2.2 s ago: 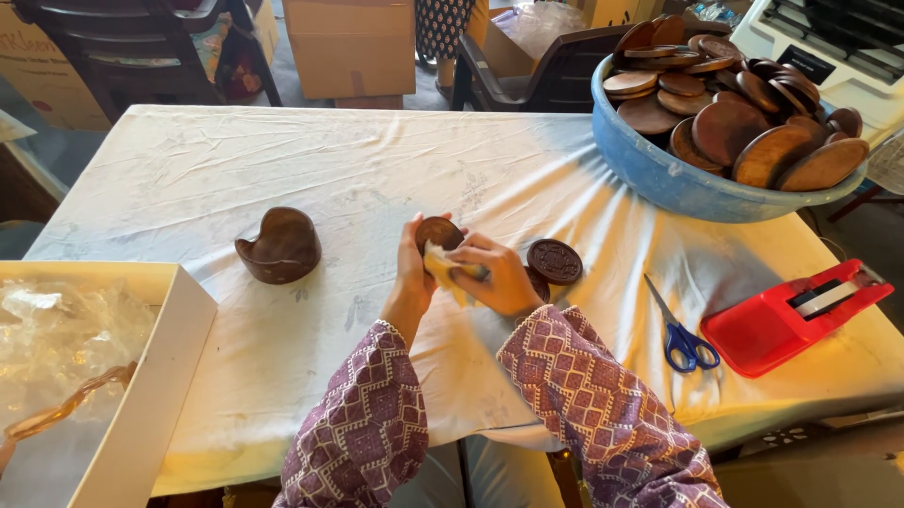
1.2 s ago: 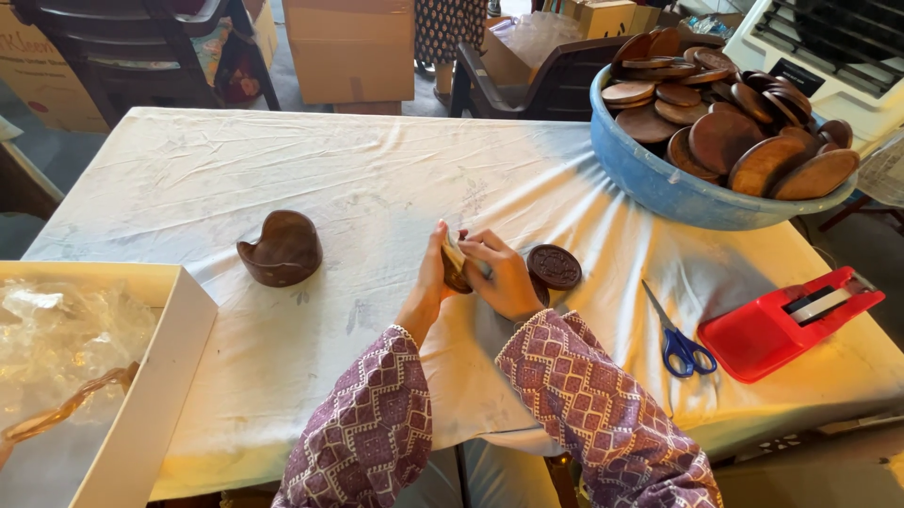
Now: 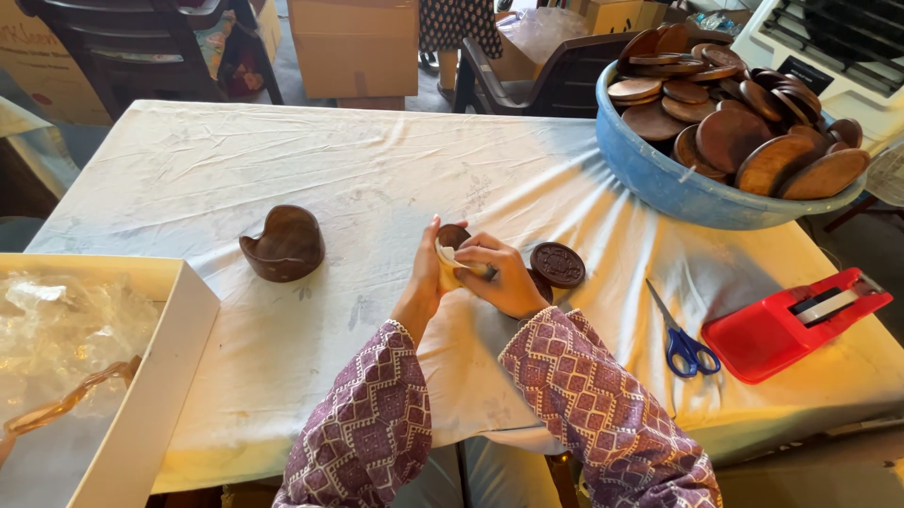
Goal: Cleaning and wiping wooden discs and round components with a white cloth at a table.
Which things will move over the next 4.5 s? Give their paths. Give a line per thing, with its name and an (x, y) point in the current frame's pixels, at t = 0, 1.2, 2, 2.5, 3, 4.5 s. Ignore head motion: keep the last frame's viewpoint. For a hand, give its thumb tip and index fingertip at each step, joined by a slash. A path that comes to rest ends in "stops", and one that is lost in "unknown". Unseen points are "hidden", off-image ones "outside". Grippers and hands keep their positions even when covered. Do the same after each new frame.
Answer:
white wiping cloth: (452, 262) (448, 268) (462, 234) (455, 234) (466, 222) (465, 233)
left hand: (433, 219)/(466, 223) (417, 212)/(463, 203) (432, 210)/(469, 201) (432, 215)/(465, 204) (436, 216)/(457, 188) (438, 220)/(479, 216)
right hand: (463, 268)/(458, 249) (462, 273)/(454, 255) (474, 246)/(472, 223) (453, 248)/(463, 200) (468, 245)/(464, 202) (474, 230)/(473, 193)

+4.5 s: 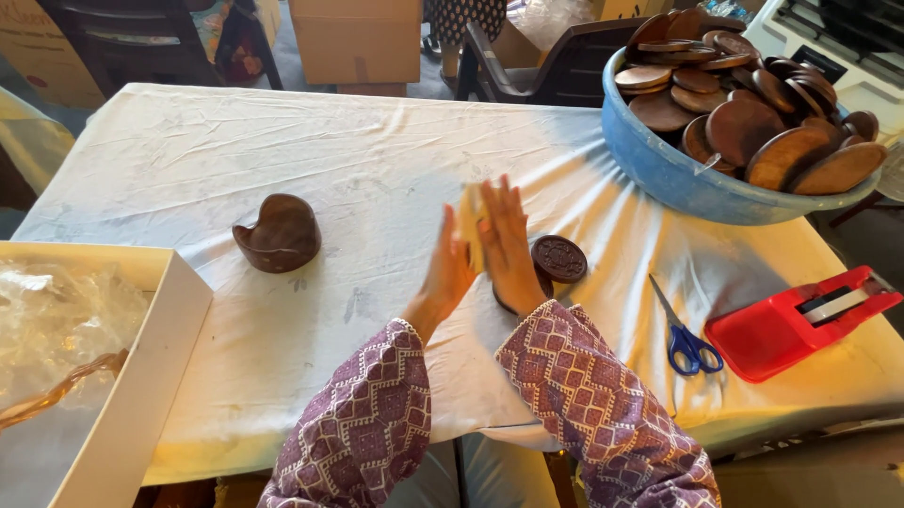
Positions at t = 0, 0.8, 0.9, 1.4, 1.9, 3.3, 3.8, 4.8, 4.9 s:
brown wooden coaster disc: hidden (470, 219) (470, 217) (514, 236) (484, 232) (425, 204) (501, 238) (462, 249) (452, 254)
white wiping cloth: (472, 226) (503, 234) (505, 231) (473, 214) (503, 221) (424, 250) (495, 206) (461, 226) (450, 237)
left hand: (444, 212)/(486, 208) (499, 246)/(496, 198) (497, 245)/(489, 192) (528, 273)/(512, 202) (507, 248)/(477, 197) (372, 195)/(422, 165) (510, 245)/(504, 199) (435, 202)/(478, 199) (416, 201)/(458, 188)
right hand: (482, 222)/(481, 185) (512, 212)/(487, 212) (510, 211)/(495, 213) (522, 213)/(482, 204) (517, 209)/(490, 199) (437, 268)/(420, 228) (528, 207)/(484, 201) (476, 235)/(466, 206) (463, 249)/(450, 216)

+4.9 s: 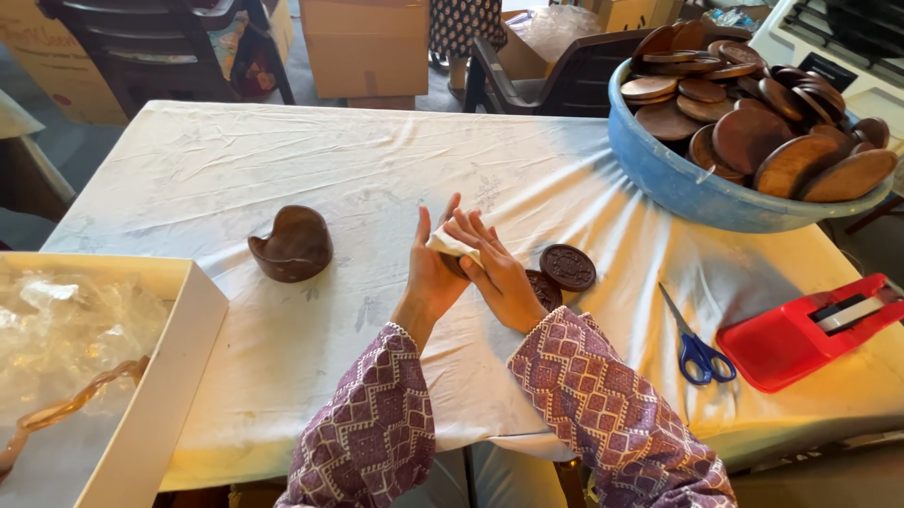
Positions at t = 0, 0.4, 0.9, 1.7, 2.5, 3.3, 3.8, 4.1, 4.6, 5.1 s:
brown wooden coaster disc: (455, 261) (433, 229) (452, 235) (479, 242) hidden (470, 226) (504, 247) (478, 231) (472, 230) (481, 236)
white wiping cloth: (452, 244) (436, 252) (486, 227) (498, 218) (475, 238) (505, 241) (515, 226) (513, 252) (513, 253) (485, 255)
left hand: (419, 209)/(461, 197) (378, 214)/(430, 190) (507, 263)/(470, 201) (462, 224)/(477, 218) (417, 214)/(490, 213) (502, 248)/(481, 200) (536, 288)/(531, 227) (501, 257)/(515, 215) (486, 241)/(471, 199) (480, 242)/(500, 233)
right hand: (465, 256)/(452, 223) (447, 268)/(437, 226) (494, 229)/(465, 225) (502, 224)/(501, 206) (485, 237)/(483, 201) (506, 227)/(478, 216) (538, 215)/(493, 200) (525, 223)/(494, 217) (507, 230)/(498, 226) (502, 240)/(504, 196)

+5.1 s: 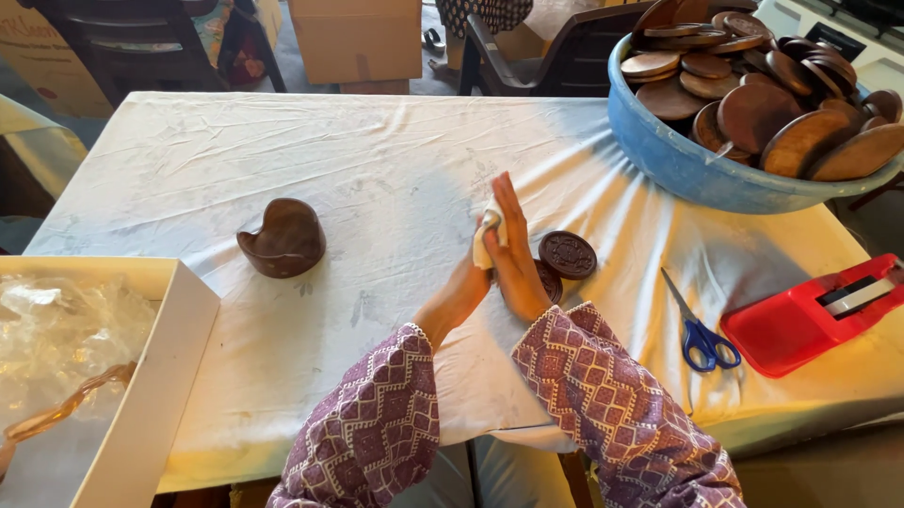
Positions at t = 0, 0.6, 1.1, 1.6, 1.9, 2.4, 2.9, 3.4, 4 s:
brown wooden coaster disc: (480, 221) (495, 227) (472, 242) (324, 195) (259, 226) (414, 213) (426, 214) (434, 228) (434, 228)
white wiping cloth: (484, 240) (517, 231) (514, 226) (523, 227) (523, 227) (523, 224) (524, 225) (533, 225) (565, 227)
curved wooden coaster holder: (282, 238) (282, 238) (282, 238) (282, 238) (298, 239) (435, 227) stops
left hand: (480, 228)/(500, 218) (518, 245)/(500, 196) (500, 245)/(461, 190) (329, 193)/(299, 186) (244, 225)/(228, 227) (392, 198)/(381, 191) (407, 195)/(400, 186) (426, 206)/(414, 198) (404, 191)/(383, 177)
right hand: (502, 224)/(503, 180) (523, 208)/(482, 205) (504, 219)/(498, 218) (513, 212)/(513, 204) (512, 211)/(513, 205) (516, 209)/(515, 203) (515, 209)/(514, 202) (529, 204)/(528, 197) (541, 254)/(573, 218)

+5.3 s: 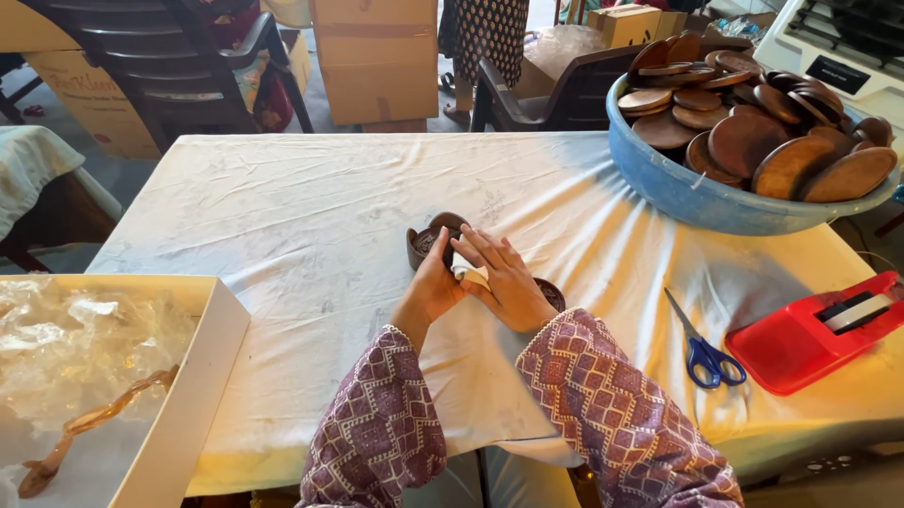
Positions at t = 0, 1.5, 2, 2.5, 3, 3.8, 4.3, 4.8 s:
white wiping cloth: (470, 272) (527, 225) (522, 231) (464, 267) (537, 214) (538, 232) (532, 238) (539, 227)
dark carved wooden coaster disc: (459, 251) (498, 244) (483, 257) (484, 231) (515, 232) (480, 230) (497, 241) (490, 243)
left hand: (444, 230)/(472, 242) (520, 272)/(506, 214) (505, 275)/(476, 218) (446, 229)/(476, 232) (497, 254)/(507, 221) (501, 260)/(476, 202) (511, 279)/(495, 212) (502, 278)/(493, 213)
right hand: (462, 283)/(459, 235) (531, 218)/(492, 222) (502, 236)/(497, 228) (456, 285)/(466, 220) (555, 218)/(512, 213) (511, 226)/(512, 219) (525, 220)/(489, 225) (516, 225)/(510, 219)

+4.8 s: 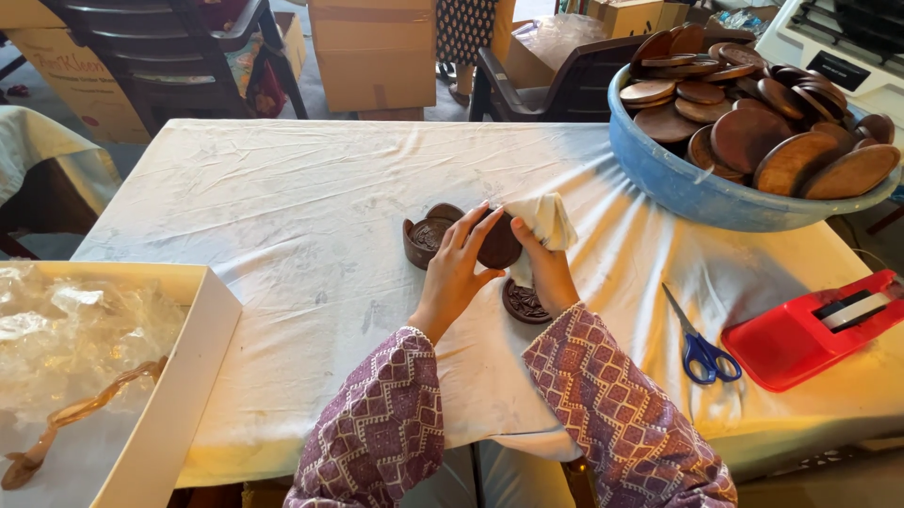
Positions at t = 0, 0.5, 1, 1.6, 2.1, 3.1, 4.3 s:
white wiping cloth: (544, 223) (535, 236) (544, 231) (529, 225) (509, 239) (464, 269) (485, 262)
dark carved wooden coaster disc: (496, 238) (500, 242) (498, 237) (504, 240) (497, 246) (461, 212) (496, 226)
left hand: (506, 275)/(498, 208) (507, 280)/(502, 211) (516, 275)/(487, 201) (524, 278)/(492, 205) (523, 278)/(487, 203) (424, 212)/(459, 206) (453, 224)/(493, 224)
right hand: (521, 220)/(514, 214) (517, 222)/(498, 227) (522, 225)/(525, 226) (540, 216)/(495, 216) (524, 221)/(492, 234) (474, 277)/(451, 229) (485, 267)/(476, 223)

